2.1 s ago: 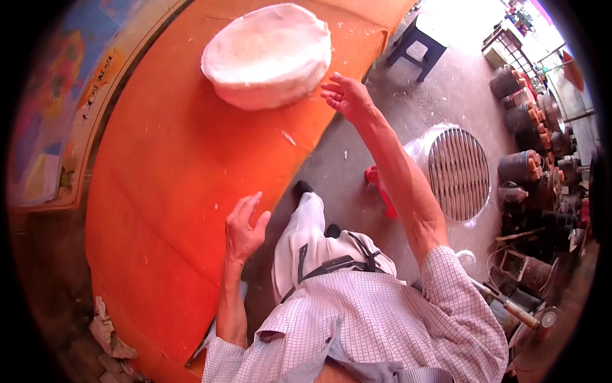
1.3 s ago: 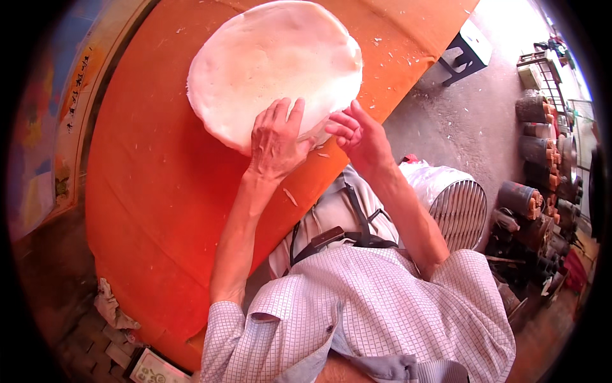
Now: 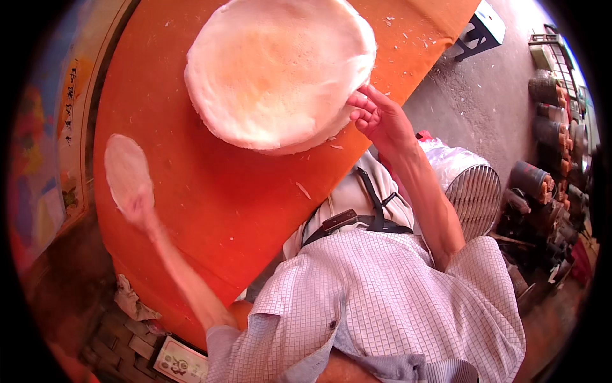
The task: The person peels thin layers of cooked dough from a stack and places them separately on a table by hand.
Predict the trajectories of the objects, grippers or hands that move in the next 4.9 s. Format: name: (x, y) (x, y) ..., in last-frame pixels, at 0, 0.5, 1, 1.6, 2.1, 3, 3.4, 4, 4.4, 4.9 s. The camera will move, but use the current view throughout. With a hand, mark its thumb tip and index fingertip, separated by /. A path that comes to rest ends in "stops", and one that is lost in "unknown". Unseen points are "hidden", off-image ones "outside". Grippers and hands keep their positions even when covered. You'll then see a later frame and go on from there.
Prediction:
thin round dough sheet: hidden (297, 62) (253, 64) (156, 214) stops
thin round dough sheet: hidden hidden hidden hidden (297, 66) (162, 105) (129, 234) stops
left hand: (142, 189)/(135, 188) (326, 79)/(327, 68) (216, 66)/(209, 45) (182, 232)/(175, 234) (323, 74)/(322, 64) (87, 163)/(87, 154) (152, 242)/(152, 242) (316, 74)/(313, 69) (317, 77)/(316, 67) (341, 68)/(325, 54)
right hand: (372, 86)/(355, 88) (359, 78)/(350, 80) (357, 88)/(354, 84) (375, 69)/(365, 73) (358, 68)/(350, 69) (362, 77)/(365, 67) (366, 71)/(366, 65) (345, 58)/(346, 63) (346, 67)/(346, 65) (352, 70)/(348, 60)

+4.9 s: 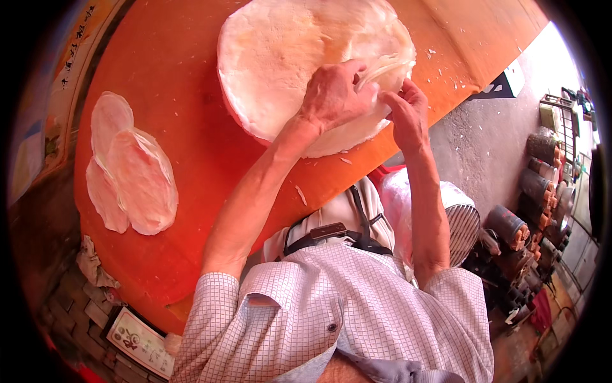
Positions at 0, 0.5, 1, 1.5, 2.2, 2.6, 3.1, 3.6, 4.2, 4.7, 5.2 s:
thin round dough sheet: (330, 67) (306, 43) (128, 104) (137, 90) stops
thin round dough sheet: hidden hidden hidden (309, 49) (151, 162) (146, 148) stops
thin round dough sheet: hidden hidden hidden hidden hidden (320, 65) (328, 66) (261, 34) (166, 220) (168, 219) (147, 240)
thin round dough sheet: hidden hidden hidden hidden hidden hidden hidden hidden (320, 42) (319, 52) (150, 130)
left hand: (374, 88)/(361, 68) (290, 33)/(289, 26) (121, 155)/(116, 152) (329, 55)/(322, 59) (162, 209)/(156, 205) (368, 110)/(362, 88) (357, 93)/(356, 81) (219, 75)/(220, 63) (185, 260)/(182, 260) (170, 267)/(173, 262) (159, 286)/(159, 286)
right hand: (382, 92)/(380, 81) (382, 98)/(387, 84) (376, 96)/(383, 83) (323, 99)/(325, 77) (408, 98)/(404, 96) (392, 82)/(380, 84) (390, 91)/(390, 86) (392, 92)/(393, 85) (391, 84)/(407, 63) (393, 48)/(397, 53) (148, 213)/(138, 214)

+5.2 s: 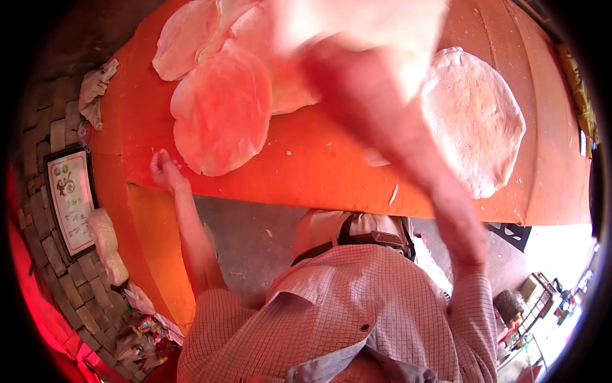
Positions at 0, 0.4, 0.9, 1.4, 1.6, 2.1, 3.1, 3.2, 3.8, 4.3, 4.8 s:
thin round dough sheet: (368, 34) (252, 110) (249, 104) (277, 114) stops
thin round dough sheet: hidden hidden hidden (459, 121) (466, 126) (467, 127) (178, 105) (187, 101) stops
thin round dough sheet: hidden hidden hidden hidden hidden hidden hidden hidden (485, 110) (483, 138) (486, 130)
left hand: (162, 152)/(161, 152) (208, 137)/(201, 128) (277, 132)/(278, 113) (465, 177)/(471, 145) (481, 183)/(488, 159) (484, 163)/(488, 151) (144, 154)/(144, 152) (151, 161)/(152, 160) (487, 134)/(485, 130) (488, 199)/(497, 165) (489, 177)/(497, 168)
right hand: (322, 76)/(312, 64) (347, 194)/(347, 176) (499, 196)/(493, 193) (507, 179)/(495, 172) (506, 174)/(492, 170) (491, 173)/(491, 169) (492, 179)/(493, 175) (493, 179)/(494, 175) (474, 154)/(478, 145) (504, 182)/(499, 179) (514, 176)/(499, 164)

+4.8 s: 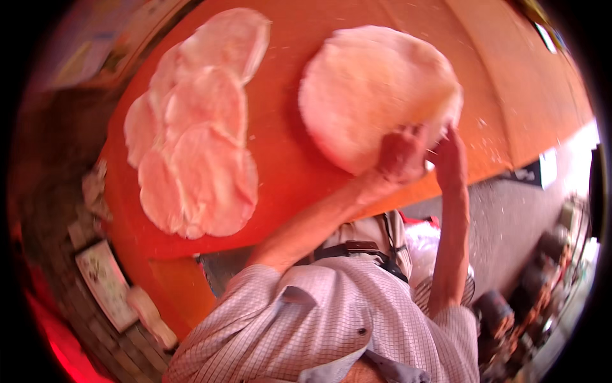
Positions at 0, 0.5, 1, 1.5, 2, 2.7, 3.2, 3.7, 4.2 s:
thin round dough sheet: (384, 98) (246, 40) (161, 75) (155, 83) stops
thin round dough sheet: hidden hidden hidden (389, 101) (400, 108) (316, 28) outside (206, 32) (206, 32)
left hand: (417, 143)/(421, 128) (153, 50)/(152, 41) (190, 120)/(185, 116) (412, 150)/(408, 122) (398, 139)/(402, 128) outside unknown
right hand: (452, 122)/(431, 119) (450, 148)/(447, 145) (458, 145)/(448, 144) (440, 123)/(432, 132) (440, 133)/(429, 136) (426, 143)/(428, 139) (431, 145)/(433, 139) (436, 141)/(436, 138) (431, 128)/(425, 129)

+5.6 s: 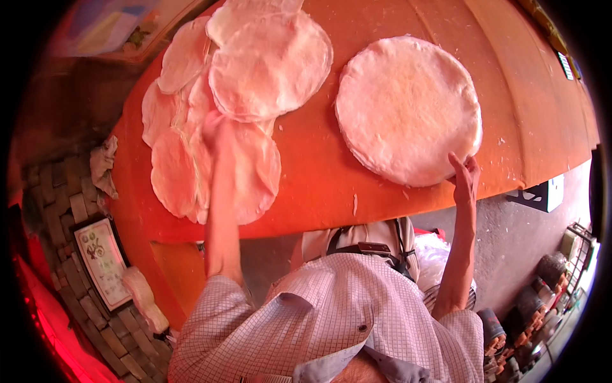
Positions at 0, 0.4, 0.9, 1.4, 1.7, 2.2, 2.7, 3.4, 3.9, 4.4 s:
thin round dough sheet: hidden (417, 109) (426, 114) (415, 105) (365, 43) (142, 190) (139, 155) stops
thin round dough sheet: hidden hidden hidden hidden hidden hidden (409, 94) (143, 111) (126, 150) hidden
left hand: (228, 114)/(226, 113) (451, 150)/(442, 138) (438, 141)/(434, 128) (433, 133)/(435, 124) (325, 45)/(323, 41) (142, 237)/(140, 237) (408, 96)/(393, 89) (110, 153)/(112, 151) (272, 114)/(275, 110) (442, 171)/(446, 145)
right hand: (452, 154)/(455, 149) (462, 137)/(454, 137) (449, 148)/(451, 145) (454, 151)/(457, 145) (456, 155)/(461, 147) (453, 155)/(457, 146) (421, 110)/(422, 98) (471, 158)/(481, 153) (486, 164)/(482, 151) (474, 145)/(471, 151)

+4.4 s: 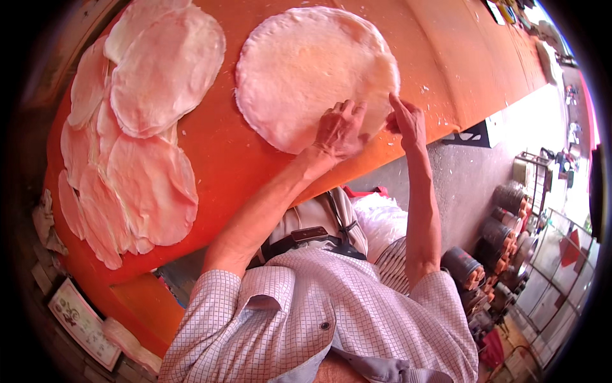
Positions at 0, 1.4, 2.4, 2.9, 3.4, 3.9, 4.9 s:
stack of thin dough sheets: (317, 79) (315, 79) (226, 132) (209, 138) stops
thin round dough sheet: hidden hidden (237, 123) (230, 128) (231, 126) (227, 122) outside
left hand: (363, 131)/(361, 104) (351, 121)/(352, 107) (195, 160)/(209, 140) (211, 155)/(215, 139) (221, 154)/(222, 140) (224, 155)/(228, 143) (208, 176)/(215, 158)
right hand: (393, 97)/(391, 103) (364, 97)/(363, 95) (249, 192)/(243, 161) (243, 160)/(249, 159) (237, 164)/(246, 160) (223, 134)/(228, 136) (363, 4)/(359, 2)

